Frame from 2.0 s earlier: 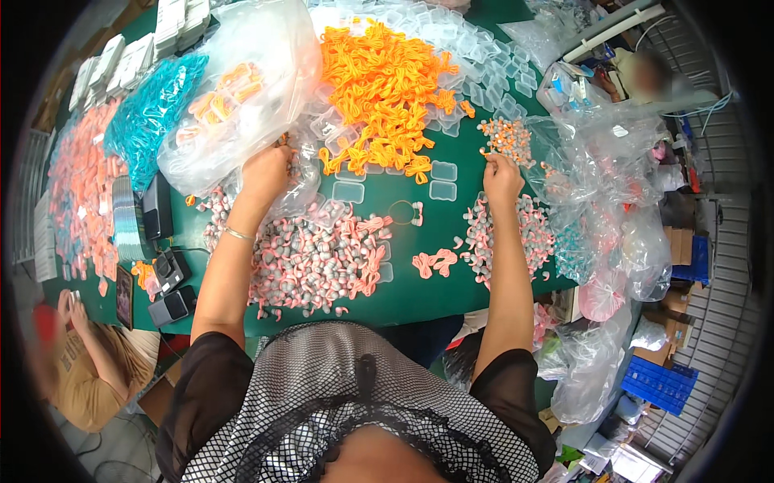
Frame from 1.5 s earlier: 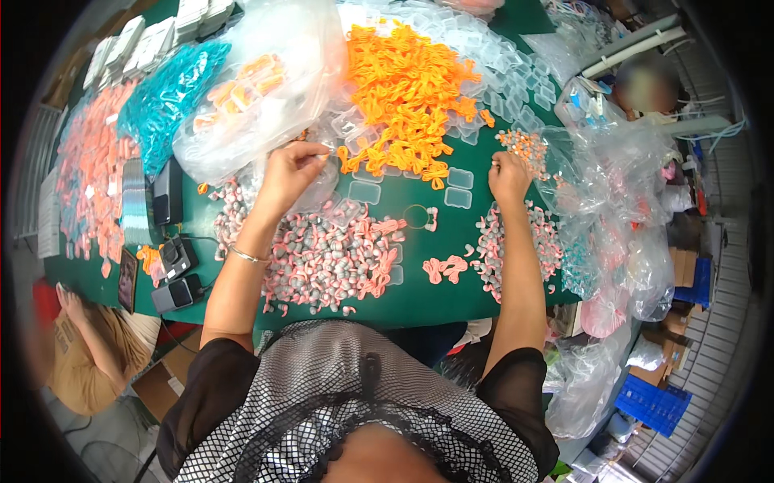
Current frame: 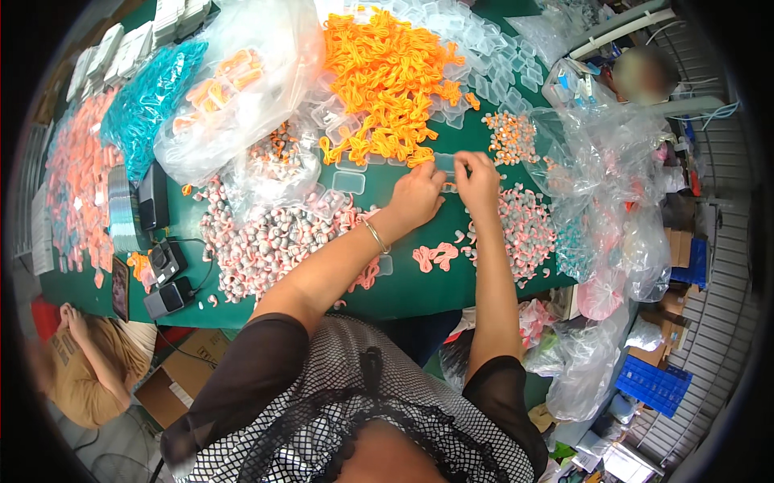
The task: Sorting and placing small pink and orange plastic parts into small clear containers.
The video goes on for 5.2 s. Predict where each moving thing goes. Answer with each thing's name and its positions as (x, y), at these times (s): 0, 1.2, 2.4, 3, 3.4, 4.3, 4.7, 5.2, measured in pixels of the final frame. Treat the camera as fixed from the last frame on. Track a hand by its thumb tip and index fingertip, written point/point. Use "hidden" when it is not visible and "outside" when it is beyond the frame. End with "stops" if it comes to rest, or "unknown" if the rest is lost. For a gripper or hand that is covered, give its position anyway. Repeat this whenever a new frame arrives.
small clear hinged container: (445, 171) (447, 175) (438, 193) (415, 211) (427, 206) (380, 242) (218, 130) (225, 94)
bundled orange cord: (420, 157) (446, 182) hidden (416, 209) (423, 205) hidden hidden hidden
left hand: (441, 198)/(443, 181) (436, 195)/(439, 175) (429, 193)/(425, 182) (407, 222)/(400, 202) (407, 219)/(404, 195) (368, 245)/(370, 230) (235, 116)/(231, 108) (225, 97)/(217, 83)
right hand: (457, 165)/(458, 159) (460, 181)/(459, 170) (433, 201)/(434, 185) (408, 222)/(410, 207) (424, 222)/(437, 189) (374, 249)/(380, 227) (373, 192)/(372, 173) (373, 179)/(375, 170)

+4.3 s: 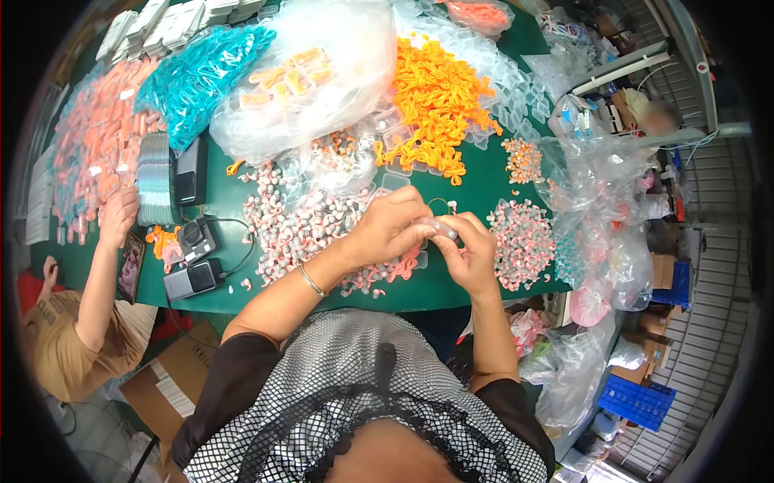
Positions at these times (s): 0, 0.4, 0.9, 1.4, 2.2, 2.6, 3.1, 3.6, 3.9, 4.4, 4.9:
small clear hinged container: (440, 229) (299, 113) (292, 84) hidden hidden hidden hidden hidden hidden hidden hidden
small clear hinged container: (395, 179) (395, 179) (402, 182) (416, 194) (471, 186) stops
small orange and gray plastic part: hidden hidden hidden hidden hidden hidden (505, 164) (492, 188) (490, 193) (480, 198) (473, 200)
small orange and gray plastic part: hidden hidden hidden hidden hidden hidden hidden (337, 141) (338, 145) (466, 189) (466, 199)
left hand: (431, 231)/(431, 220) (321, 104)/(315, 96) (293, 87)/(286, 72) (387, 172)/(388, 166) (336, 154)/(338, 149) (340, 148)/(338, 147) (340, 149)/(340, 144) (340, 143)/(340, 136) (335, 151)/(333, 144) (461, 188)/(464, 185) (464, 198)/(465, 195)
right hand: (433, 236)/(440, 218) (411, 195)/(412, 179) (407, 185)/(410, 177) (421, 200)/(422, 195) (477, 192)/(479, 186) (499, 181)/(501, 176) (504, 171)/(505, 166) (491, 191)/(492, 185) (488, 196)/(490, 190) (478, 200)/(481, 196) (471, 203)/(473, 199)

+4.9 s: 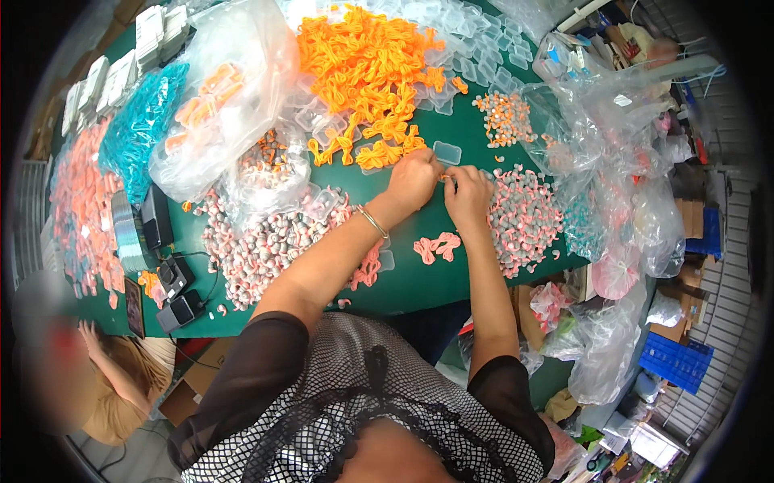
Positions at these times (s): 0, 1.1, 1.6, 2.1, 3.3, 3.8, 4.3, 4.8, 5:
small clear hinged container: (445, 161) (445, 163) (446, 161) (450, 166) (220, 106) (208, 107) hidden hidden hidden
bundled orange cord: hidden (456, 155) (448, 170) (448, 171) hidden hidden hidden hidden hidden
left hand: (436, 175)/(438, 172) (430, 174)/(434, 159) (431, 182)/(436, 166) (433, 177)/(441, 147) (235, 88)/(227, 80) (200, 103)/(201, 97) (349, 175)/(353, 154) (367, 179)/(371, 169) (368, 176)/(372, 166)
right hand: (448, 179)/(450, 174) (465, 156)/(463, 148) (456, 171)/(454, 162) (458, 161)/(459, 149) (423, 172)/(423, 162) (390, 164)/(389, 138) (384, 168)/(382, 154) (398, 167)/(384, 149) (395, 169)/(388, 150)

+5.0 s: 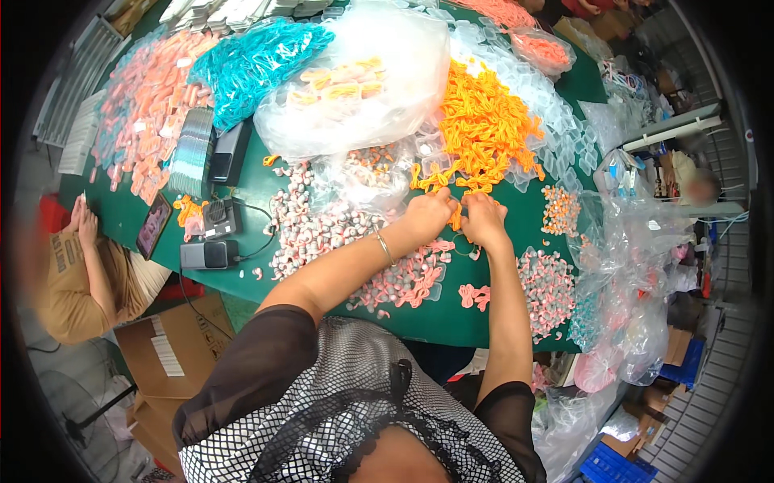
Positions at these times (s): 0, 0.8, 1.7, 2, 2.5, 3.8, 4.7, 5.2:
bundled orange cord: (539, 171) (539, 171) (539, 171) (539, 171) (539, 171) (539, 171) (545, 175) (513, 237)
small orange and gray plastic part: hidden hidden hidden hidden (545, 190) (511, 240) (507, 243) hidden
left hand: (443, 215)/(449, 208) (450, 215)/(454, 198) (383, 164)/(379, 162) (380, 162)/(378, 158) (378, 160)/(380, 156) (503, 241)/(505, 240) (494, 250)/(504, 234) (494, 249)/(508, 226)
right hand: (465, 219)/(464, 200) (510, 225)/(517, 220) (501, 235)/(505, 227) (526, 233)/(528, 227) (540, 198)/(543, 191) (512, 244)/(513, 240) (545, 180)/(548, 178) (514, 241)/(517, 236)

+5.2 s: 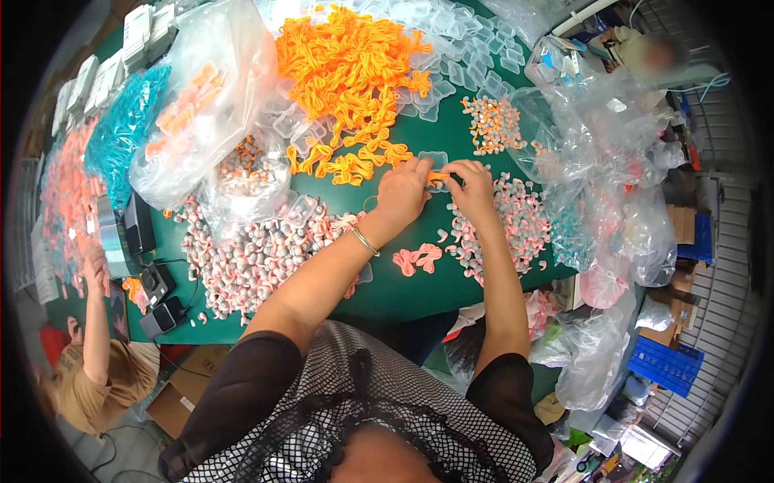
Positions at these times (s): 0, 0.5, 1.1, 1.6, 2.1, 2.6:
small clear hinged container: (433, 170) (433, 170) (442, 178) (267, 132) (194, 105) hidden
left hand: (426, 195)/(431, 165) (424, 195)/(428, 169) (437, 186)/(432, 173) (264, 138)/(260, 129) (199, 111)/(192, 92) (205, 157)/(200, 142)
right hand: (446, 179)/(446, 172) (448, 160)/(446, 149) (443, 186)/(444, 172) (392, 194)/(390, 178) (322, 200)/(323, 186) (314, 217)/(329, 190)

